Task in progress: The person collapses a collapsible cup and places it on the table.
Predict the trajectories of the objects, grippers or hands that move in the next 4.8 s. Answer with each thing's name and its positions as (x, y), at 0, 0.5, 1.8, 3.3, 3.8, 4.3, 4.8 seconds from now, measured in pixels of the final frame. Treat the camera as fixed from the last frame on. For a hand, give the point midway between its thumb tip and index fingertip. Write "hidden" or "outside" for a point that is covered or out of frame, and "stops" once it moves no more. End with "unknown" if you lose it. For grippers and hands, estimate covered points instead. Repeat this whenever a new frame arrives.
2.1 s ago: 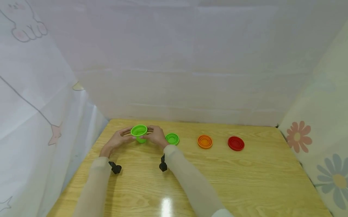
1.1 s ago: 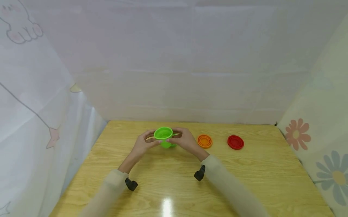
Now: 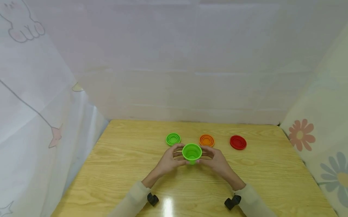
green collapsible cup: (192, 154) (192, 161) stops

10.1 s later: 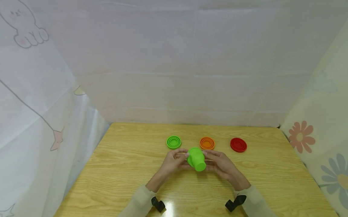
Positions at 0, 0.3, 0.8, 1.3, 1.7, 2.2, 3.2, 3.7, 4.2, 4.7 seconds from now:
green collapsible cup: (197, 159) (195, 161) (195, 162) (195, 163) (195, 163) (194, 164) (195, 164) (194, 166) (194, 165) (195, 162)
right hand: (198, 153) (196, 156) (195, 157) (195, 159) (194, 159) (194, 158) (193, 156) (192, 158) (194, 156) (196, 157)

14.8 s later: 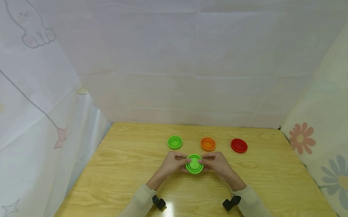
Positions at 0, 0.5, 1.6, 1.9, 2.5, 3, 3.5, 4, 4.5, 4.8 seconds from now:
green collapsible cup: (195, 164) (192, 163) (193, 161) (192, 159) (191, 160) (190, 161) (190, 163) (184, 160) (171, 153) (162, 149)
left hand: (187, 160) (184, 159) (182, 159) (183, 159) (182, 159) (180, 159) (180, 161) (174, 158) (160, 151) (152, 147)
right hand: (194, 160) (191, 160) (192, 160) (193, 160) (195, 158) (193, 159) (193, 162) (187, 158) (174, 152) (165, 147)

